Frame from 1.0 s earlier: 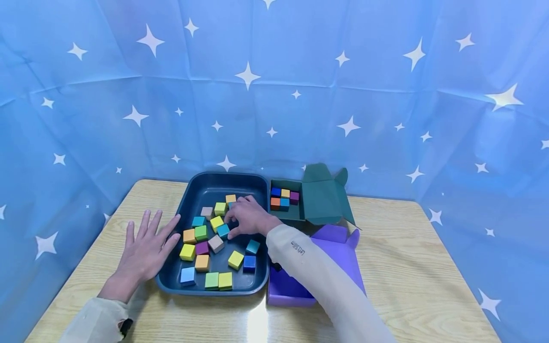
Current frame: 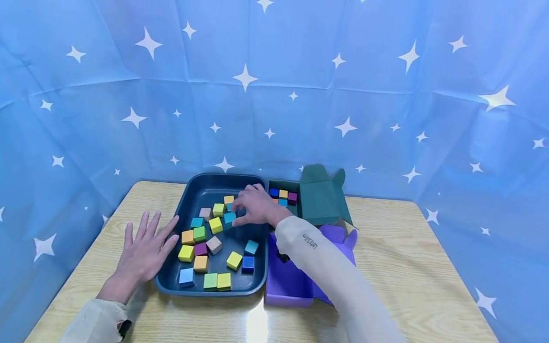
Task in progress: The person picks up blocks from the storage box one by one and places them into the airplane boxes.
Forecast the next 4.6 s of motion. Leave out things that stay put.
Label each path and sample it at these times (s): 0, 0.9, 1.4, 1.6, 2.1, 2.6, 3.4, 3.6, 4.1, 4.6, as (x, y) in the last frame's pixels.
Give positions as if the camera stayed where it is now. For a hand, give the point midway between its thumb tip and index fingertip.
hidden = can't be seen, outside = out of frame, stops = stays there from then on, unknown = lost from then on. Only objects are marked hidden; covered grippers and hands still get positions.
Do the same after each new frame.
teal block: (230, 218) (290, 196) (290, 203) stops
right hand: (239, 219) (298, 198) (299, 203) (300, 203) (300, 205) (299, 205) (275, 193) (265, 195) (242, 203) (240, 205)

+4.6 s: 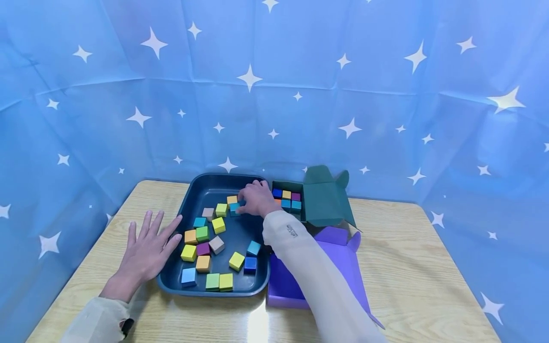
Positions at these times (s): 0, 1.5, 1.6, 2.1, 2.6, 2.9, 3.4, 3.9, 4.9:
teal block: (234, 209) (253, 193) (260, 190) (284, 192) (281, 207) (276, 209) stops
right hand: (243, 206) (262, 194) (268, 191) (293, 194) (289, 209) (285, 210) (283, 210) (285, 211) (279, 200)

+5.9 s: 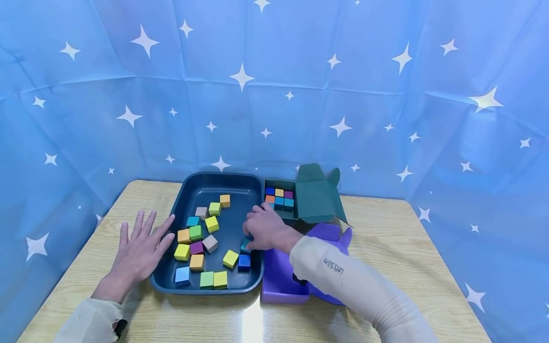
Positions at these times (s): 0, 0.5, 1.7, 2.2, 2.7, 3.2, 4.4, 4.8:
teal block: (245, 246) (246, 246) (242, 235) (253, 212) (275, 200) (279, 204) (277, 208) (278, 208)
right hand: (252, 245) (256, 249) (250, 235) (261, 214) (283, 201) (288, 205) (287, 211) (287, 210)

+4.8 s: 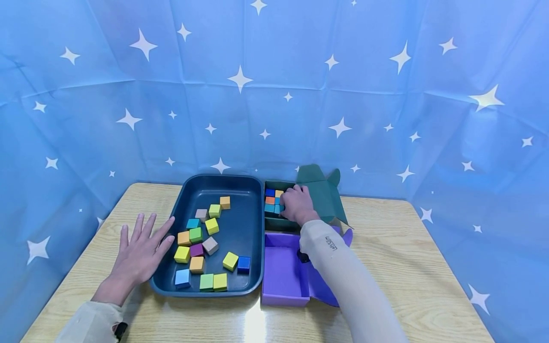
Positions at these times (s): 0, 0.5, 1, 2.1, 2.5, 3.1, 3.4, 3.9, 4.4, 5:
yellow block: (230, 261) (230, 261) (230, 261) (229, 260) (229, 260) (228, 261) (228, 259) (234, 243) (255, 216) (281, 199)
right hand: (287, 211) (286, 208) (266, 205) (236, 263) (237, 265) (236, 263) (237, 260) (242, 243) (265, 215) (290, 202)

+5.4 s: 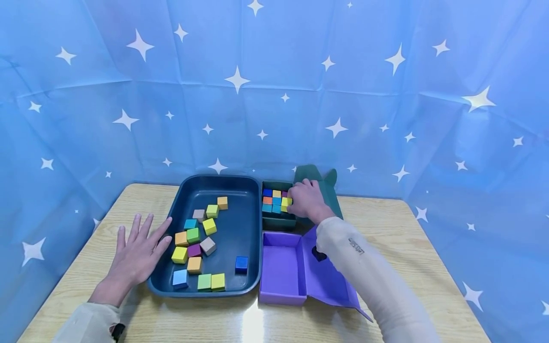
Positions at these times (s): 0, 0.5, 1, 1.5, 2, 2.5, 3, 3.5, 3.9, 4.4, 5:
dark blue block: (241, 265) (241, 265) (241, 265) (241, 265) (241, 265) (241, 265) (241, 265) (239, 264) (240, 265) (236, 250) (260, 211)
right hand: (295, 206) (298, 211) (296, 210) (296, 208) (286, 204) (251, 233) (246, 262) (246, 267) (246, 267) (241, 250) (266, 211)

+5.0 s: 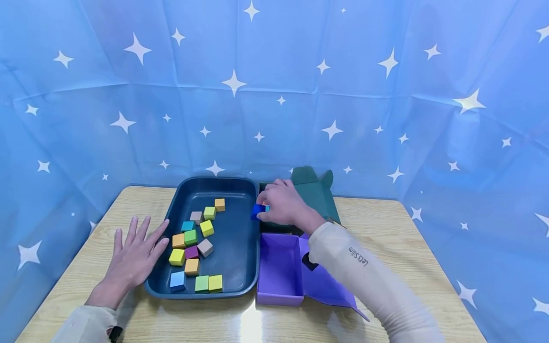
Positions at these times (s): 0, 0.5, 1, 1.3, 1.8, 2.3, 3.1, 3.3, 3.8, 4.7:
dark blue block: (257, 212) (269, 206) (264, 211) stops
right hand: (263, 212) (275, 206) (271, 210) (270, 211) (269, 215) (270, 214) (245, 211) (228, 225) (209, 243) (210, 249)

